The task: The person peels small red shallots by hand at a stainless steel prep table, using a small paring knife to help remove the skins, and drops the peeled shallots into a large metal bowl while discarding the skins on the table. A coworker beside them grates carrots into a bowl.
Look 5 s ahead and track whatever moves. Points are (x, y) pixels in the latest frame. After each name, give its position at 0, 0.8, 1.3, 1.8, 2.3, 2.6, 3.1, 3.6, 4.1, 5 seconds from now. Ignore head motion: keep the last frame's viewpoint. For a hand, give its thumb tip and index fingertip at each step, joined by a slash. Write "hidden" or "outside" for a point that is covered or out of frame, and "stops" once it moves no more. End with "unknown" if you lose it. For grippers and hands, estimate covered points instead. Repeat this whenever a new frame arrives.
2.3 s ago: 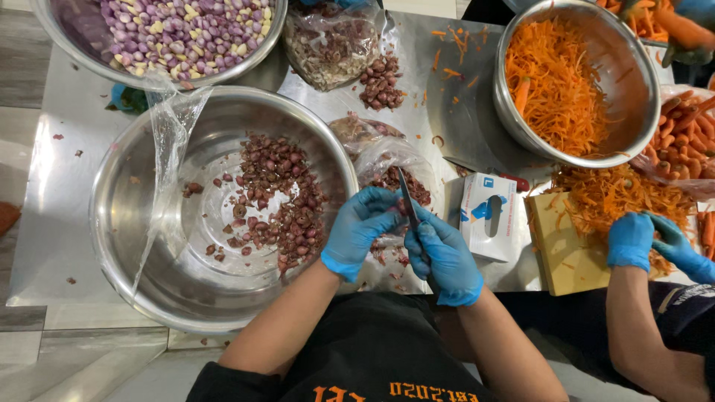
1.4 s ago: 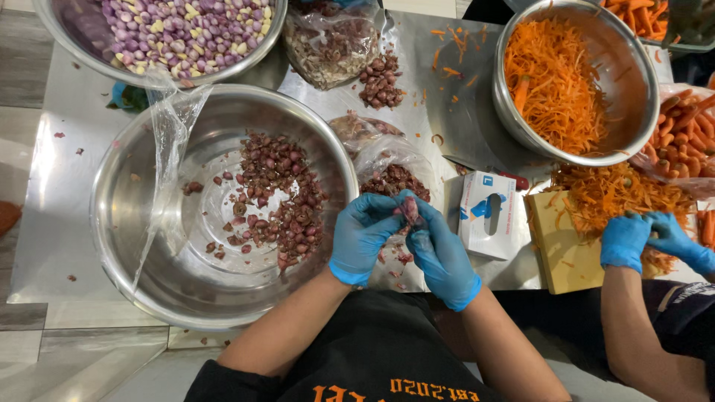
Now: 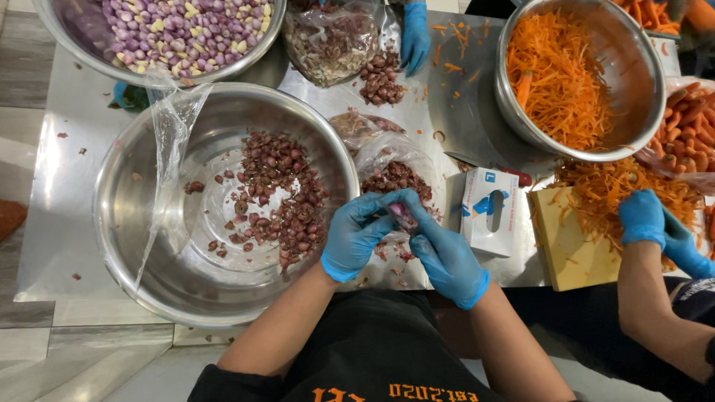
small paring knife: (407, 221) (409, 208) (423, 195) (398, 192) (391, 212) (389, 206) (380, 204) (375, 203) (388, 205) (500, 201)
small red shallot: (400, 212) (390, 201) (379, 189) (385, 196) (378, 205) (372, 201) hidden hidden hidden hidden
left hand: (394, 219)/(400, 196) (388, 203)/(392, 187) (378, 197)/(384, 177) (381, 203)/(386, 187) (375, 213)/(378, 197) (368, 208)/(372, 191) (348, 181)/(354, 183) (321, 215)/(333, 214) (355, 202)/(352, 189) (432, 205)/(421, 213)
right hand: (416, 240)/(415, 198) (414, 222)/(404, 196) (421, 208)/(419, 172) (400, 210)/(394, 175) (395, 223)/(386, 190) (392, 225)/(387, 182) (376, 188)/(368, 173) (377, 186)/(372, 185) (381, 189)/(378, 194) (485, 198)/(475, 204)

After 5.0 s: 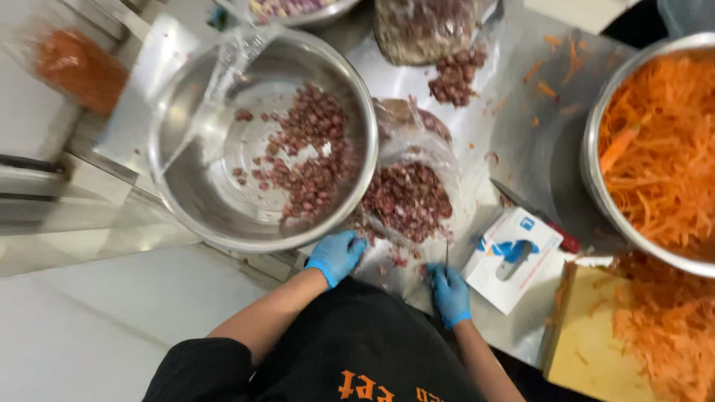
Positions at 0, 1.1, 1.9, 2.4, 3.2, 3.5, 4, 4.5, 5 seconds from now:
small paring knife: (447, 262) (414, 239) (412, 248) (385, 248) (364, 259) (385, 243) (445, 238) (415, 262) (430, 283)
small red shallot: hidden hidden hidden hidden hidden hidden (400, 243) (408, 263) (410, 295)
left hand: (367, 232)/(358, 235) (309, 121)/(314, 83) (285, 146)/(291, 145) (304, 193)/(302, 180) (297, 196)/(301, 193) (374, 250)/(387, 238) (394, 250)/(401, 245) (406, 267)/(412, 264) (409, 300)/(414, 290)
right hand: (431, 252)/(420, 253) (401, 231)/(389, 236) (400, 246)/(393, 236) (400, 243)/(391, 233) (378, 235)/(370, 223) (373, 258)/(375, 234) (428, 254)/(421, 235) (421, 279)/(422, 249) (442, 286)/(431, 290)

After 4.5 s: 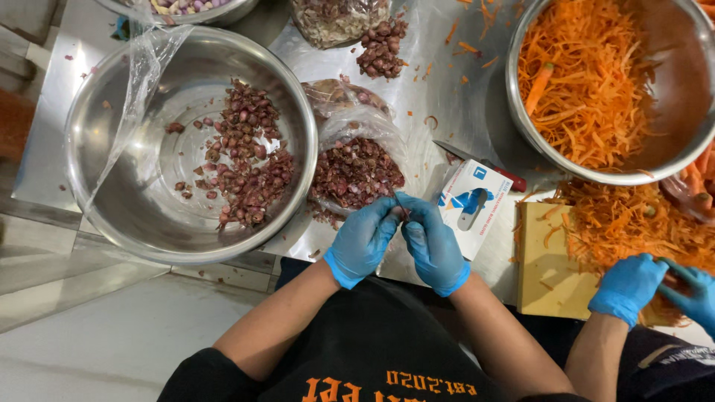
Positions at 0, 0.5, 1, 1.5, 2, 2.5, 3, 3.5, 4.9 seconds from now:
small paring knife: (403, 212) (421, 228) (409, 222) (359, 201) (285, 184) (261, 163) (262, 159) (260, 159) (217, 169)
small red shallot: (398, 212) (407, 237) (394, 227) (328, 190) (281, 163) (254, 151) (240, 142) (243, 155) (206, 148)
left hand: (398, 215)/(402, 213) (407, 240)/(409, 233) (393, 239)/(393, 223) (324, 195)/(340, 187) (274, 165)/(285, 164) (249, 157)/(261, 153) (229, 147)/(248, 144) (238, 154)/(250, 155) (197, 150)/(215, 148)
right hand: (412, 225)/(407, 200) (432, 228)/(423, 234) (417, 222)/(411, 231) (372, 183)/(347, 193) (285, 193)/(294, 155) (261, 180)/(272, 148) (255, 168)/(272, 146) (252, 164)/(274, 137) (212, 185)/(238, 139)

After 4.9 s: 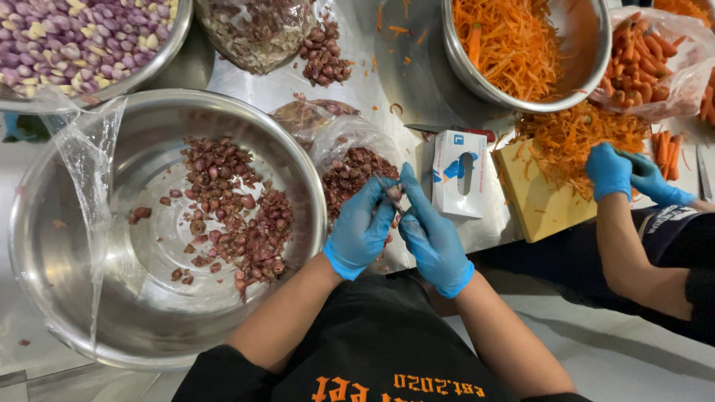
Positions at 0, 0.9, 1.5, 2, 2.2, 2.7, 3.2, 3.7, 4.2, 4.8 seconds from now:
small paring knife: (400, 209) (392, 185) (410, 181) (391, 200) (406, 200) (416, 224) (420, 234) (413, 227) (427, 225) (420, 230)
small red shallot: (393, 193) (379, 197) (382, 193) (385, 206) (382, 205) (401, 210) (414, 228) (405, 224) (415, 217) (414, 235)
left hand: (390, 198)/(398, 190) (381, 197)/(374, 182) (382, 197)/(389, 196) (401, 216)/(404, 199) (393, 215)/(396, 196) (411, 223)/(406, 220) (420, 240)/(415, 236) (413, 238)/(409, 230) (419, 219)/(416, 224) (414, 242)/(416, 229)
right hand: (404, 224)/(407, 174) (399, 195)/(392, 167) (418, 196)/(410, 163) (394, 216)/(391, 180) (410, 213)/(407, 177) (428, 239)/(411, 188) (434, 248)/(418, 204) (421, 241)/(415, 204) (432, 240)/(429, 191) (424, 240)/(416, 227)

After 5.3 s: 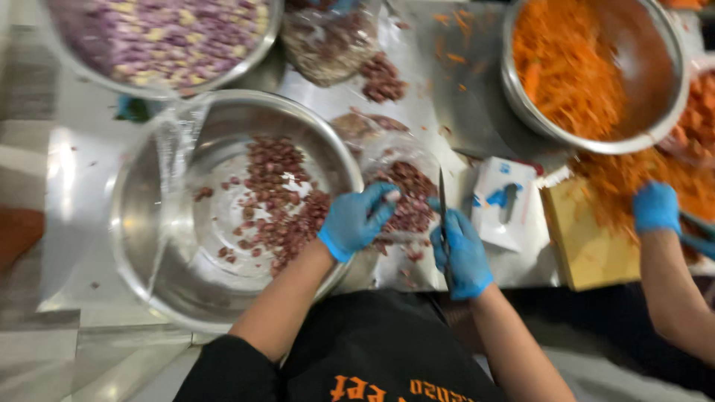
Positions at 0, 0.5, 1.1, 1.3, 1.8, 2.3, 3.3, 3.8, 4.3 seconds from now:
small paring knife: (444, 221) (417, 232) (426, 215) (427, 209) (428, 201) (425, 197) (464, 224) (443, 229) (441, 220)
small red shallot: hidden hidden (422, 208) (420, 203) (422, 200) (417, 209) (438, 215) (433, 215) (430, 208)
left hand: (396, 200)/(394, 185) (335, 134)/(346, 137) (423, 213)/(420, 203) (422, 208)/(417, 206) (426, 204)/(418, 201) (421, 220)/(415, 208) (439, 222)/(441, 210) (424, 221)/(434, 209) (431, 220)/(431, 214)
right hand: (449, 216)/(432, 206) (432, 231)/(419, 222) (430, 219)/(426, 197) (430, 214)/(427, 196) (429, 208)/(428, 190) (425, 207)/(424, 211) (477, 208)/(461, 215) (450, 244)/(450, 198) (447, 238)/(443, 200)

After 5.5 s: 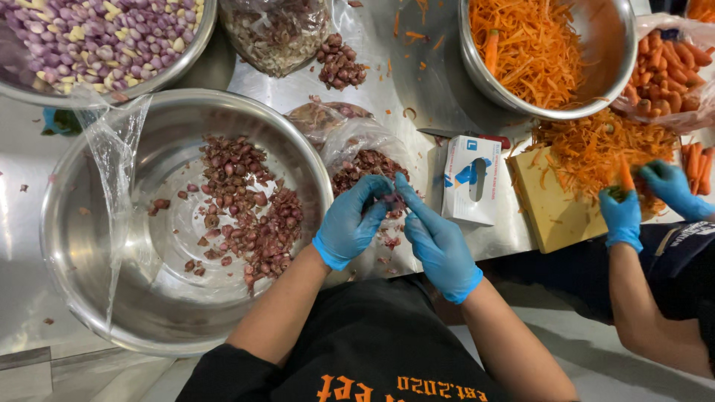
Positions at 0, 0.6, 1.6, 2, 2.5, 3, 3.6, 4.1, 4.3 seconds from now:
small paring knife: (407, 208) (420, 204) (398, 209) (411, 198) (432, 195) (403, 209) (403, 207) (406, 206) (396, 207)
small red shallot: hidden (398, 200) (392, 214) (398, 202) (396, 209) (397, 210) (396, 200) (393, 201) (389, 207)
left hand: (385, 206)/(389, 190) (402, 207)/(400, 190) (393, 225)/(390, 212) (390, 207)/(388, 190) (392, 215)/(392, 196) (390, 215)/(393, 203) (389, 206)/(392, 197) (386, 203)/(390, 190) (389, 214)/(391, 207)
right hand: (410, 227)/(403, 187) (429, 207)/(412, 195) (405, 220)/(400, 196) (417, 209)/(412, 212) (441, 196)/(421, 188) (410, 225)/(407, 188) (410, 226)/(405, 182) (408, 222)/(405, 175) (405, 225)/(395, 185)

